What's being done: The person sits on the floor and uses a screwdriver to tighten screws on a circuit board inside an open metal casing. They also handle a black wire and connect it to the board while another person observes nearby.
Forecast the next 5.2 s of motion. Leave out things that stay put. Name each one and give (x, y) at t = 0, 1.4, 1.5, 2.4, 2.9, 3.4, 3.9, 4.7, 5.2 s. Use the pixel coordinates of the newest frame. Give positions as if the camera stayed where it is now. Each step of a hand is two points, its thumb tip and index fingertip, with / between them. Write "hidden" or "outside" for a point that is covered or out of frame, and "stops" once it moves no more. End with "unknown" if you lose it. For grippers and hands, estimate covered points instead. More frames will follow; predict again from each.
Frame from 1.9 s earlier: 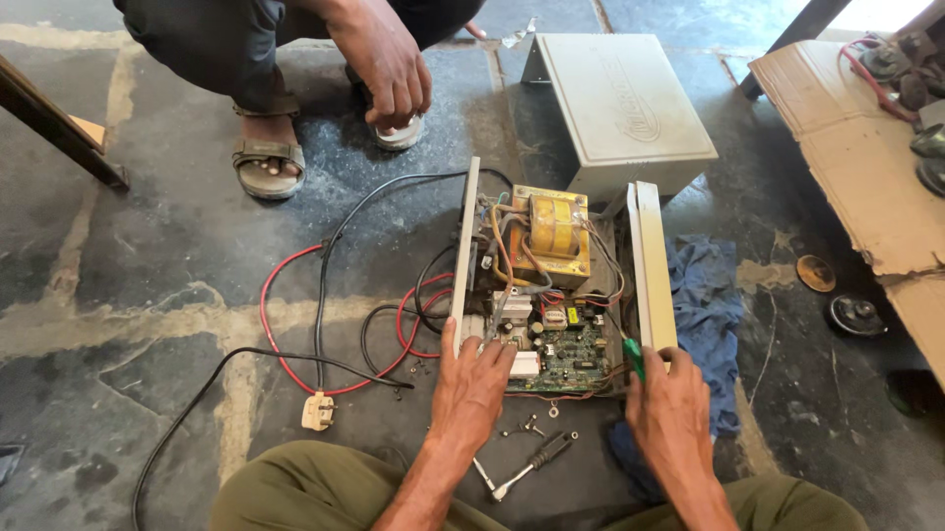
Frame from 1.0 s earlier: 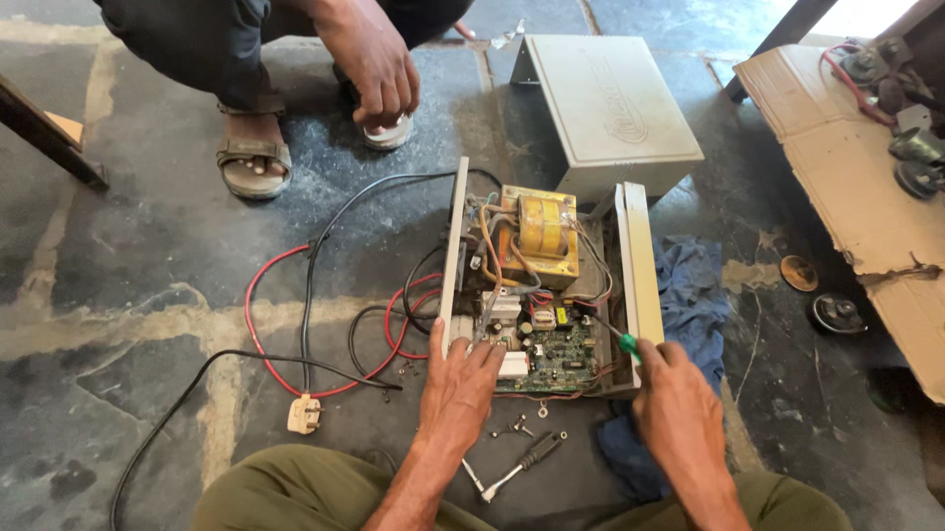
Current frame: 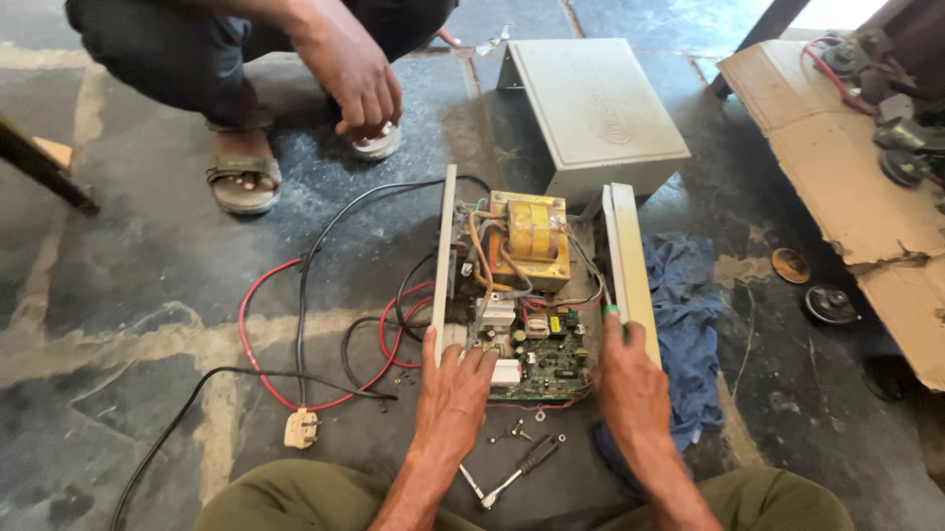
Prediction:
green-handled screwdriver: (610, 308) (669, 325) (644, 263) (618, 259) (615, 252) (611, 220) (614, 216) (609, 234) (599, 190)
small dark cleaning wad: hidden (610, 268) (595, 221) (584, 273) (592, 255) (586, 221) hidden hidden hidden
left hand: (474, 397)/(491, 357) (481, 380)/(493, 351) (483, 390)/(495, 351) (480, 381)/(493, 351) (477, 391)/(497, 351) (485, 391)/(502, 356) (494, 375)/(497, 342) stops
right hand: (608, 355)/(614, 316) (679, 361)/(683, 329) (657, 307)/(657, 273) (642, 249)/(615, 249) (645, 265)/(625, 255) (638, 227)/(620, 224) (627, 200)/(609, 210) (619, 216)/(599, 229) (611, 178)/(613, 186)

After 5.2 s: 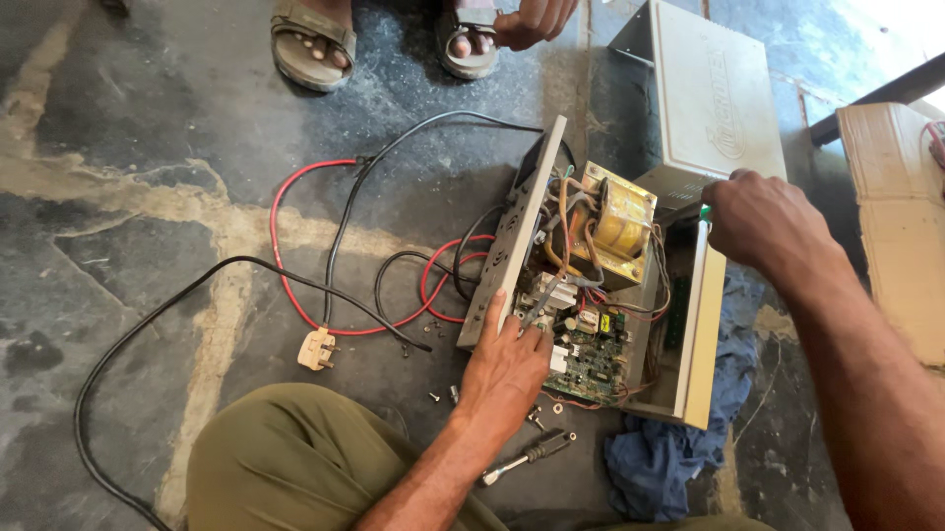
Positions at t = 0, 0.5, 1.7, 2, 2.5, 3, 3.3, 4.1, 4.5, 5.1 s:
green-handled screwdriver: (704, 212) (704, 209) (710, 246) (707, 244) (705, 241) (700, 271) (706, 253) (704, 256) (728, 195) (727, 211)
right hand: (728, 205)/(720, 213) (710, 207)/(702, 204) (716, 235)/(729, 226) (715, 233)/(732, 239) (711, 241)/(722, 239) (706, 255)/(702, 253) (714, 239)/(722, 234) (723, 249)/(708, 240) (761, 200)/(753, 186) (762, 212)/(736, 199)

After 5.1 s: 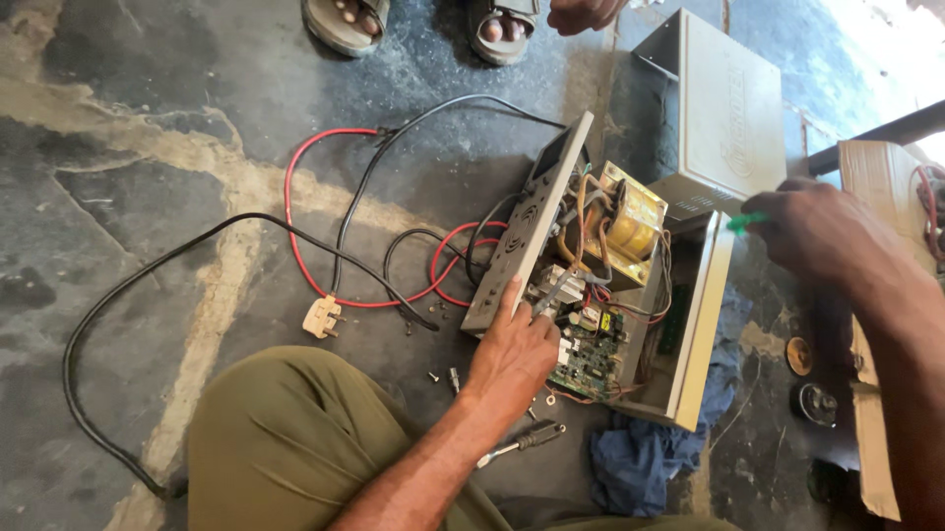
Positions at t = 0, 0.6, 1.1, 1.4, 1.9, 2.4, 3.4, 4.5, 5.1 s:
green-handled screwdriver: (737, 223) (698, 243) (708, 248) (680, 283) (631, 390) (613, 358) (622, 333) (627, 307) (630, 392)
small dark cleaning wad: hidden hidden hidden hidden hidden hidden hidden (663, 256) (660, 340)
left hand: (538, 343)/(541, 335) (536, 342)/(539, 335) (536, 340)/(543, 329) (536, 338)/(548, 320) (531, 340)/(551, 314) (517, 341)/(539, 322) (513, 354)/(546, 328) stops
right hand: (770, 226)/(746, 212) (720, 242)/(708, 234) (722, 262)/(709, 247) (685, 310)/(680, 286) (621, 453)/(624, 396) (592, 391)/(615, 364) (587, 377)/(623, 345) (601, 334)/(612, 330) (596, 436)/(640, 402)

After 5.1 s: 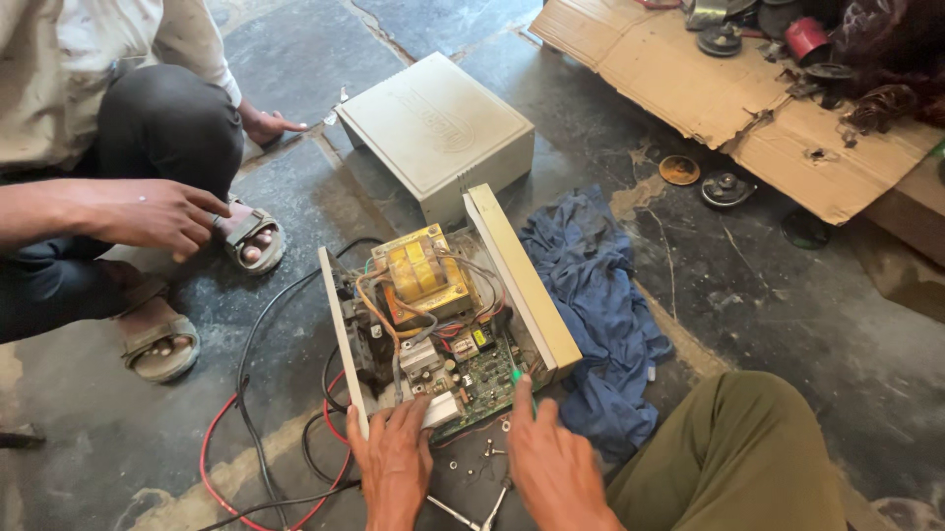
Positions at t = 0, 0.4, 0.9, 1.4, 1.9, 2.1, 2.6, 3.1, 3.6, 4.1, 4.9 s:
green-handled screwdriver: (517, 376) (495, 342) (484, 318) (481, 285) (482, 290) (482, 280) (479, 282) (481, 277) (493, 326) (624, 382) (589, 480)
small dark cleaning wad: (499, 320) (480, 298) (475, 276) (471, 257) (467, 241) (465, 238) (457, 236) (465, 239) (495, 264) (534, 296) hidden
right hand: (524, 434)/(531, 374) (509, 391)/(509, 344) (493, 351)/(483, 305) (490, 339)/(484, 295) (475, 302)/(491, 290) (486, 308)/(495, 289) (481, 310)/(482, 282) (501, 320)/(490, 278) (503, 357)/(510, 340) (679, 457)/(679, 415) outside/(610, 527)

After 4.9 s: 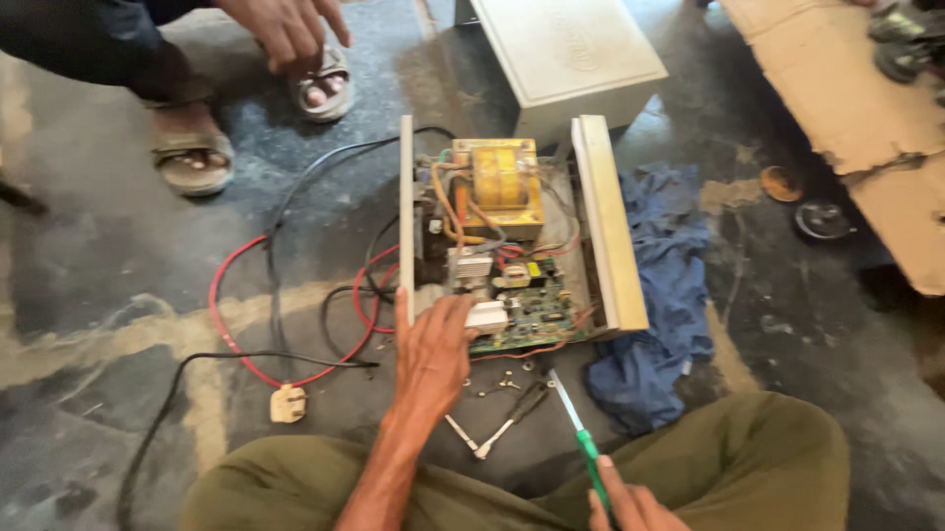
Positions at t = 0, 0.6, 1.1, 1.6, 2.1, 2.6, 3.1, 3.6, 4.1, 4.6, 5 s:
green-handled screwdriver: (585, 440) (570, 406) (542, 392) (573, 421) (507, 381) (494, 395) (588, 380) (589, 384) (596, 395) (570, 413) (543, 418)
green circuit board: (518, 307) (528, 314) (534, 316) (533, 315) (535, 321) (538, 313) (535, 314) stops
left hand: (468, 330)/(470, 297) (476, 323)/(481, 289) (482, 319)/(487, 293) stops
right hand: (592, 492)/(593, 486) (568, 443)/(586, 399) (555, 432)/(556, 387) (598, 458)/(588, 421) (514, 416)/(519, 377) (513, 429)/(512, 392) (585, 421)/(604, 375) (579, 418)/(595, 361) (588, 445)/(597, 387) (556, 459)/(564, 427) (538, 447)/(553, 407)

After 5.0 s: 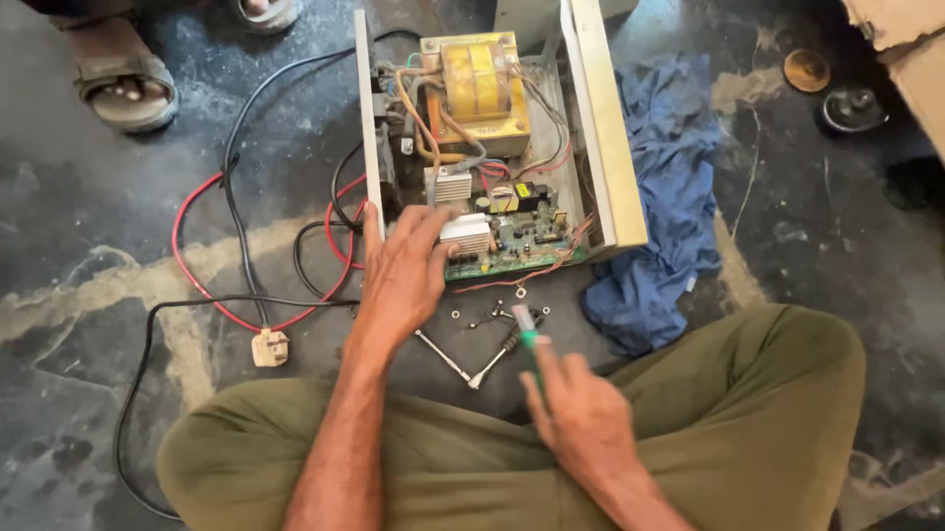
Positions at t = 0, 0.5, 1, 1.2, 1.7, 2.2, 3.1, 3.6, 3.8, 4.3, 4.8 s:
green-handled screwdriver: (529, 338) (491, 325) (514, 306) (518, 301) (479, 300) (487, 315) (494, 323) (536, 336) (563, 353) (570, 228) (562, 221)
small dark cleaning wad: hidden hidden hidden hidden hidden hidden hidden hidden (513, 306) (558, 177) (543, 149)
green circuit board: (511, 233) (510, 225) (511, 221) (511, 226) (501, 228) (491, 234) (494, 232) (493, 227) (493, 228) (490, 236) (485, 238)
left hand: (451, 233)/(457, 200) (452, 236)/(456, 203) (452, 236)/(455, 206) (452, 234)/(456, 203) (442, 244)/(448, 206) (444, 265)/(446, 219) (436, 263)/(447, 216) (445, 254)/(447, 216) (442, 255)/(446, 216) (421, 268)/(446, 224) (420, 268)/(443, 224)
right hand: (525, 368)/(540, 327) (505, 373)/(503, 323) (520, 354)/(526, 305) (520, 338)/(528, 293) (479, 326)/(489, 287) (459, 300)/(470, 275) (477, 295)/(487, 280) (541, 296)/(547, 277) (574, 301)/(587, 274) (563, 250)/(584, 224) (546, 268)/(562, 228)

